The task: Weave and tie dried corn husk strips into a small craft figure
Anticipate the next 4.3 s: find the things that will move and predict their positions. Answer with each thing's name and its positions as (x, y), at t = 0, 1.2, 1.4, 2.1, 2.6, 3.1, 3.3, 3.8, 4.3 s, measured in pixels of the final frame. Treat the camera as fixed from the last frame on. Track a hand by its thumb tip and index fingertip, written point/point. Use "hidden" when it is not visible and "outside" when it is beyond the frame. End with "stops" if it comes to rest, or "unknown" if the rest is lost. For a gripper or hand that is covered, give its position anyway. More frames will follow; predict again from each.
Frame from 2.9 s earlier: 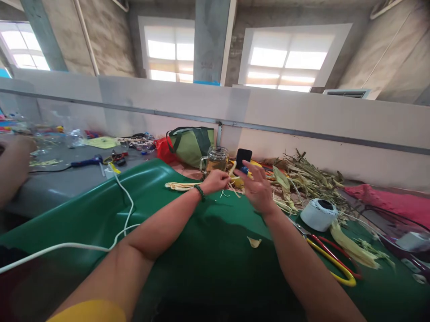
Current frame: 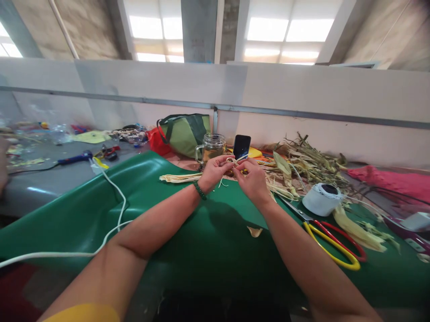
left hand: (238, 163)/(237, 159) (236, 170)/(237, 166) (235, 169)/(236, 165) (236, 168)/(236, 166) (238, 169)/(238, 170) (239, 172)/(239, 163) stops
right hand: (234, 168)/(235, 173) (229, 170)/(226, 173) (226, 173)/(223, 174) (230, 166)/(231, 169) (234, 166)/(237, 168) (235, 165)/(238, 168) (237, 164)/(239, 168) (234, 168)/(238, 167) (252, 159)/(248, 157)

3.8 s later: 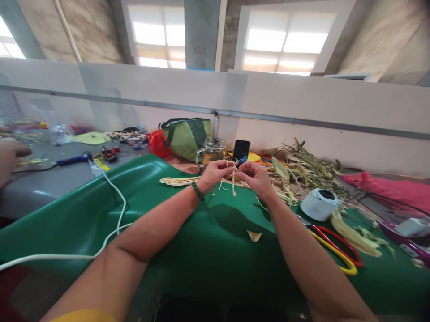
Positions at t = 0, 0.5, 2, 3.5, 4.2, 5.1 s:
small woven corn husk piece: (234, 169) (236, 170) (234, 165) (234, 172) (243, 182) (241, 183)
left hand: (239, 169)/(237, 166) (239, 169)/(237, 168) (238, 164)/(233, 166) (238, 179)/(241, 165) (242, 186)/(248, 163) (242, 188)/(246, 168)
right hand: (235, 172)/(239, 172) (252, 164)/(249, 162) (242, 163)/(240, 165) (238, 175)/(237, 175) (246, 183)/(247, 184) (242, 184)/(240, 184)

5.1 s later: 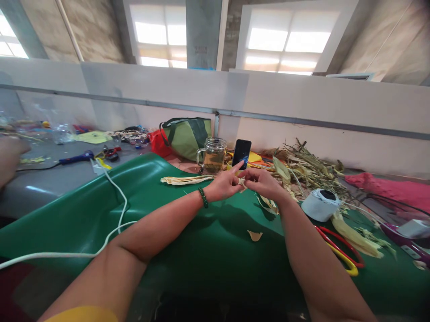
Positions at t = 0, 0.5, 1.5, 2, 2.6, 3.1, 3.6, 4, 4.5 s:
small woven corn husk piece: (242, 182) (242, 181) (241, 184) (242, 186) (240, 185) (235, 168) (233, 167) (232, 171) (240, 173)
left hand: (243, 188)/(247, 168) (240, 190)/(246, 171) (247, 195)/(243, 196) (248, 199)/(246, 199) (239, 193)/(241, 198) (242, 171)/(239, 173) (239, 165)/(235, 169) (236, 162)/(234, 168) (246, 176)/(243, 179)
right hand: (243, 183)/(240, 183) (244, 183)/(241, 179) (239, 175)/(243, 167) (244, 170)/(252, 179) (239, 180)/(243, 183) (242, 169)/(243, 174) (234, 177)/(232, 185) (238, 180)/(239, 187) (241, 170)/(243, 175)

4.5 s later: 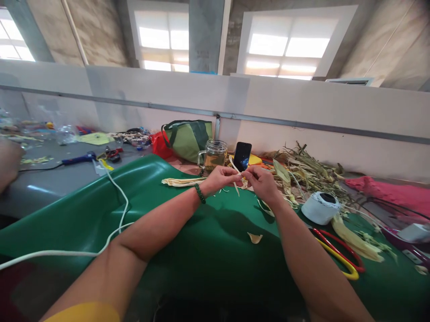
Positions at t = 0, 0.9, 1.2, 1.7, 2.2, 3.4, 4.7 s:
left hand: (246, 178)/(243, 181) (243, 178)/(241, 178) (240, 179)/(238, 175) (247, 182)/(244, 183) (244, 185)/(240, 190) (245, 182)/(243, 186) (243, 178)/(239, 182)
right hand: (241, 172)/(244, 177) (249, 169)/(254, 183) (248, 168)/(245, 174) (240, 172)/(246, 180) (237, 176)/(239, 182) (239, 178)/(241, 177) (241, 172)/(243, 178)

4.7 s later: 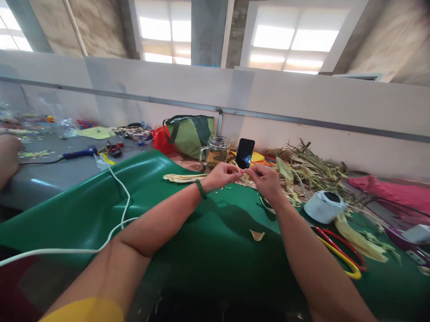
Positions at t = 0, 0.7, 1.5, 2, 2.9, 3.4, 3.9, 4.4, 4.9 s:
small woven corn husk piece: (243, 171) (242, 175) (242, 182) (242, 181) (241, 174) (241, 171) (243, 170) (245, 170) (247, 171)
left hand: (247, 176)/(242, 179) (250, 179)/(240, 183) (248, 188)/(237, 191) (248, 178)/(244, 185) (245, 172)/(241, 177) (243, 172)/(244, 174) (248, 174)/(246, 178) (248, 169)/(247, 170) (249, 176)/(250, 174)
right hand: (245, 169)/(246, 175) (246, 171)/(249, 178) (242, 171)/(242, 176) (243, 175)/(250, 186) (240, 178)/(245, 185) (239, 175)/(244, 179) (243, 171)/(247, 181) (252, 166)/(247, 176) (251, 166)/(249, 178)

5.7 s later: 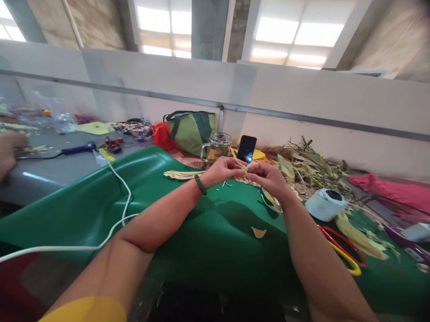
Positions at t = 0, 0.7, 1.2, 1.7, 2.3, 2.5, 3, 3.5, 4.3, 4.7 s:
left hand: (248, 175)/(250, 169) (243, 173)/(240, 174) (242, 175)/(244, 168) (248, 169)/(241, 175) (251, 178)/(248, 180) (251, 177)/(247, 181) (246, 177)/(246, 172) (239, 172)/(246, 160) (249, 166)/(244, 172) (247, 172)/(238, 177)
right hand: (245, 174)/(247, 174) (241, 180)/(245, 186) (241, 175)/(242, 177) (241, 171)/(245, 181) (245, 167)/(249, 183) (247, 167)/(252, 183) (252, 167)/(250, 167) (245, 177)/(247, 178) (245, 170)/(248, 178) (245, 169)/(248, 183)

